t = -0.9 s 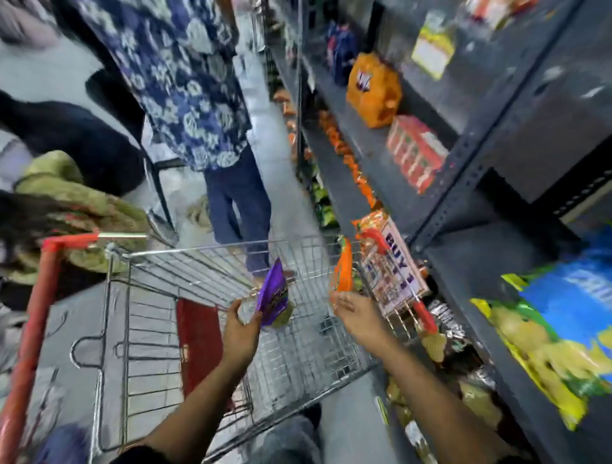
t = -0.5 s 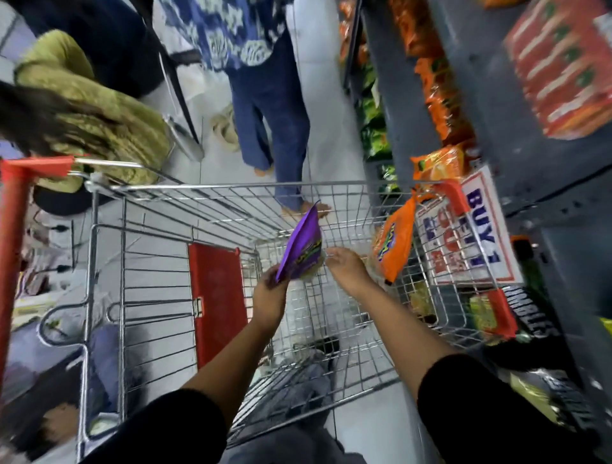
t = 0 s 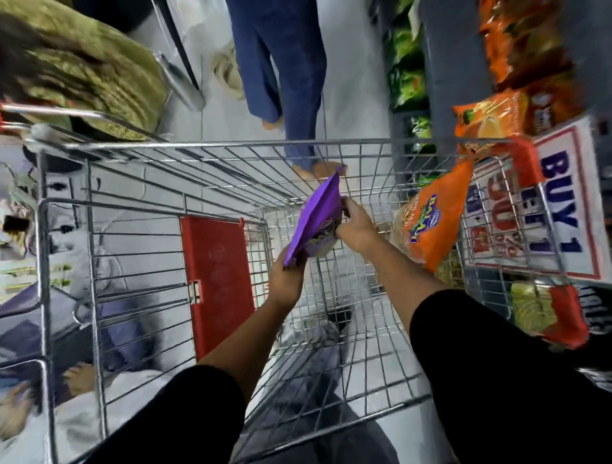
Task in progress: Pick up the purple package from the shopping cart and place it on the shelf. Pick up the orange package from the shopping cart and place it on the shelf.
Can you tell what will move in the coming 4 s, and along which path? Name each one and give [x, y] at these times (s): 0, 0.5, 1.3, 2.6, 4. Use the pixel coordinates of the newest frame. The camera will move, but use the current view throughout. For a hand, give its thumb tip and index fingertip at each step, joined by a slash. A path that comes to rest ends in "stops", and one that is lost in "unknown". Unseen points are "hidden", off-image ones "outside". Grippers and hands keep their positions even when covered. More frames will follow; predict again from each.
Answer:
purple Balaji Aloo Sev package: [317, 220] [316, 243] [325, 229] hidden hidden
left hand: [304, 254]/[300, 250] [286, 259]/[289, 260] [263, 215]/[262, 234] unknown
right hand: [338, 231]/[333, 206] [353, 255]/[347, 244] [386, 257]/[382, 249] unknown

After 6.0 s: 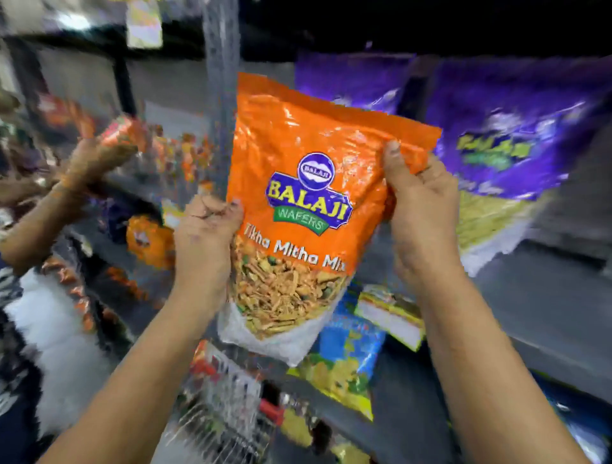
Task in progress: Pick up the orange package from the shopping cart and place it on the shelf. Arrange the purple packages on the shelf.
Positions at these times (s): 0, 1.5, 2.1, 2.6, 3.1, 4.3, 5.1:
purple Balaji Aloo Sev package: [497, 163] [497, 163] [497, 163] [497, 163] [503, 177] [549, 177] [549, 177]
orange Balaji Tikha Mitha Mix package: [304, 220] outside outside outside stops
purple Balaji Aloo Sev package: [352, 84] [352, 84] [352, 84] [352, 84] [352, 84] [352, 84] [352, 129]
left hand: [243, 204]/[235, 218] outside outside [416, 186]/[416, 175] [419, 193]/[453, 204] [277, 171]/[280, 165] [307, 164]/[333, 179]
right hand: [386, 145]/[378, 151] outside outside outside/[598, 223] [564, 234]/[525, 229] [395, 176]/[394, 172] [377, 190]/[368, 189]

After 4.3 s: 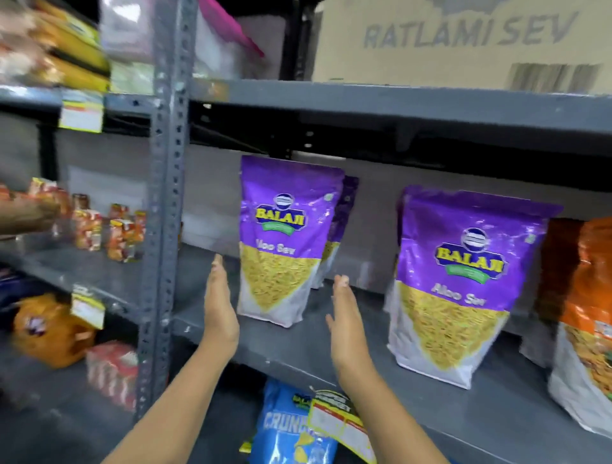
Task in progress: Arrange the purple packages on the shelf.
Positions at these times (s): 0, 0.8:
purple Balaji Aloo Sev package: [282, 241] [305, 243]
left hand: [216, 265]/[219, 256] [249, 261]/[276, 273]
right hand: [335, 277]/[334, 269] [319, 287]/[310, 283]

